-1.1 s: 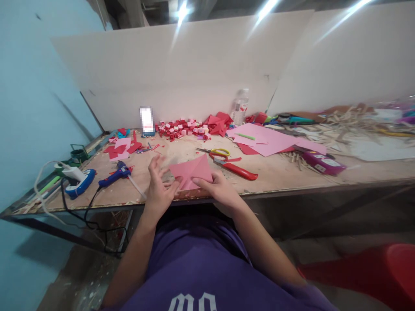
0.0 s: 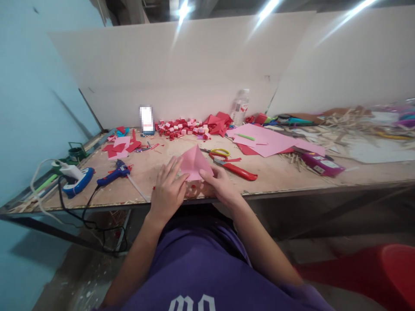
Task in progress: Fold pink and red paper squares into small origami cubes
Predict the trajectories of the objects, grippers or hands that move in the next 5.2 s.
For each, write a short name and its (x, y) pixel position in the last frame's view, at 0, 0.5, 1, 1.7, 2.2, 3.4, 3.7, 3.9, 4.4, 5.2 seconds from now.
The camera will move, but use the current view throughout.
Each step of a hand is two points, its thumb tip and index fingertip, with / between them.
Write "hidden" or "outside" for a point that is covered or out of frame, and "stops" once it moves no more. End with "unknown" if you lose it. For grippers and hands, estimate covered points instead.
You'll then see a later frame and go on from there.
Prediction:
pink paper square: (195, 164) (191, 170) (190, 168) (187, 174) (192, 172) (196, 176) stops
left hand: (183, 180)/(191, 175) (185, 183)/(189, 183) (182, 181)/(184, 185) (184, 182)/(187, 186) (185, 180)/(182, 171) (185, 179)/(187, 185) (189, 182)/(190, 184) (187, 181)/(189, 186) stops
right hand: (197, 172)/(194, 172) (190, 183)/(185, 185) (191, 180)/(190, 157) (187, 188)/(181, 179) (190, 182)/(186, 180) (190, 181)/(189, 182) (192, 179)/(191, 181) (191, 182)/(188, 181) stops

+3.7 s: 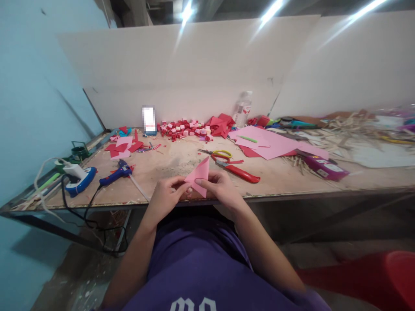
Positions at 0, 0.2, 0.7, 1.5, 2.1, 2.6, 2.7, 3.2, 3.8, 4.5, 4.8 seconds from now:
left hand: (191, 184)/(192, 185) (189, 182)/(191, 187) (189, 181)/(190, 187) (187, 182)/(189, 189) (191, 184)/(192, 186) (192, 184)/(193, 185) (192, 184)/(193, 185) (191, 184)/(191, 192) (193, 188)/(193, 191) (191, 181)/(188, 195) (189, 181)/(186, 196)

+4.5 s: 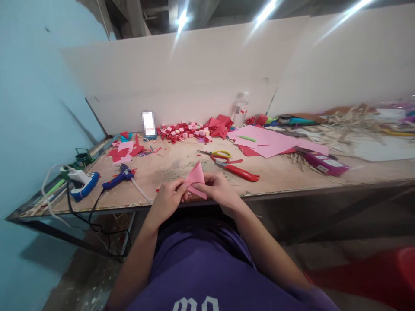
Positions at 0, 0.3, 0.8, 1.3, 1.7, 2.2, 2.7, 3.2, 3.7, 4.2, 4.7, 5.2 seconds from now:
pink paper square: (196, 181) (196, 180) (196, 181) (196, 181) (190, 177) (194, 179) (190, 175) (186, 172) (179, 170) (190, 183) (199, 193) (201, 196)
left hand: (190, 182)/(188, 196) (188, 182)/(186, 196) (189, 182)/(186, 196) (189, 182)/(187, 194) (183, 179)/(182, 191) (187, 181)/(186, 192) (182, 177)/(182, 191) (178, 175)/(179, 189) (173, 172)/(174, 185) (182, 179)/(181, 191) (190, 191)/(183, 205) (192, 195)/(185, 208)
right hand: (191, 185)/(191, 187) (192, 183)/(192, 185) (196, 178)/(197, 187) (197, 179)/(195, 183) (197, 182)/(196, 186) (196, 180)/(199, 189) (195, 179)/(205, 191) (194, 181)/(193, 191) (193, 184)/(193, 192) (193, 186)/(196, 195) (199, 178)/(209, 191) (204, 173)/(219, 189)

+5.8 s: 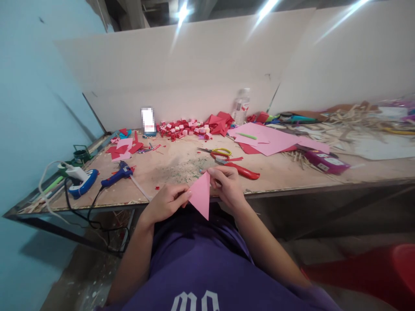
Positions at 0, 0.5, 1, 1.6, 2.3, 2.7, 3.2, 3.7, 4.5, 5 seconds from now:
pink paper square: (200, 194) (201, 196) (198, 190) (183, 172) (190, 170) (191, 170) (190, 172) (192, 174) (192, 179) (194, 184)
left hand: (192, 193)/(184, 206) (192, 194)/(183, 206) (189, 188)/(182, 202) (181, 176)/(178, 188) (182, 177)/(174, 190) (184, 176)/(182, 178) (185, 178)/(181, 172) (184, 179)/(186, 176) (180, 176)/(181, 175) (175, 179)/(180, 177)
right hand: (208, 169)/(213, 184) (209, 170)/(217, 186) (213, 162)/(208, 171) (187, 189)/(185, 165) (195, 174)/(192, 169) (196, 175)/(194, 172) (197, 175)/(192, 172) (196, 175)/(196, 178) (197, 178)/(196, 177) (205, 177)/(199, 172)

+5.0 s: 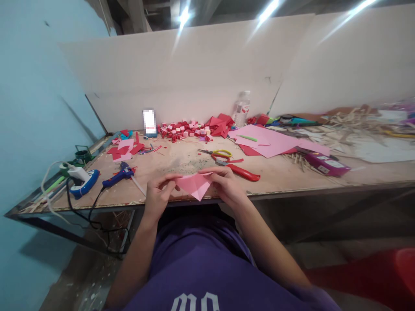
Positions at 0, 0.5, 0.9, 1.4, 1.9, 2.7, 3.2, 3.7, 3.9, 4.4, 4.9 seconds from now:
pink paper square: (195, 185) (191, 190) (191, 190) (187, 187) (183, 185) (187, 188) (195, 179) (186, 174) (192, 171) (195, 174) (198, 175)
left hand: (176, 180)/(181, 178) (180, 179)/(178, 171) (181, 177)/(182, 175) (174, 172)/(175, 179) (176, 174)/(176, 175) (190, 186)/(190, 185) (190, 185)/(191, 187) (178, 177)/(179, 180) (178, 179)/(179, 182) (178, 178)/(177, 168) (197, 193)/(201, 180)
right hand: (206, 178)/(200, 174) (196, 178)/(196, 180) (193, 183)/(196, 190) (196, 178)/(198, 187) (197, 176)/(199, 185) (191, 184)/(192, 188) (199, 172)/(196, 170) (190, 188)/(189, 166) (199, 171)/(200, 178) (202, 169)/(204, 178) (203, 169)/(214, 180)

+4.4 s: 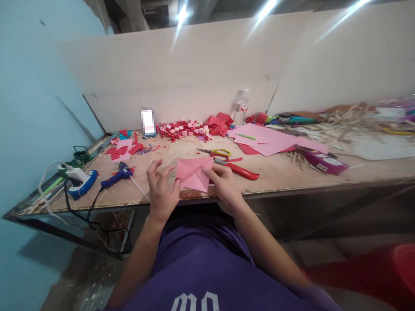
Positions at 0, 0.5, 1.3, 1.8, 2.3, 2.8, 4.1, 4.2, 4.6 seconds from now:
pink paper square: (194, 173) (197, 174) (190, 180) (190, 187) (191, 192) (192, 193) (188, 189) stops
left hand: (177, 177)/(176, 168) (196, 192)/(200, 180) (190, 187)/(194, 185) (188, 182)/(181, 180) (187, 183)/(187, 187) (186, 183)/(187, 190) (180, 176)/(183, 181) stops
right hand: (201, 168)/(203, 177) (202, 168)/(213, 179) (191, 184)/(186, 183) (190, 190)/(183, 187) (191, 187)/(187, 190) (190, 186)/(189, 192) (189, 185)/(199, 196) stops

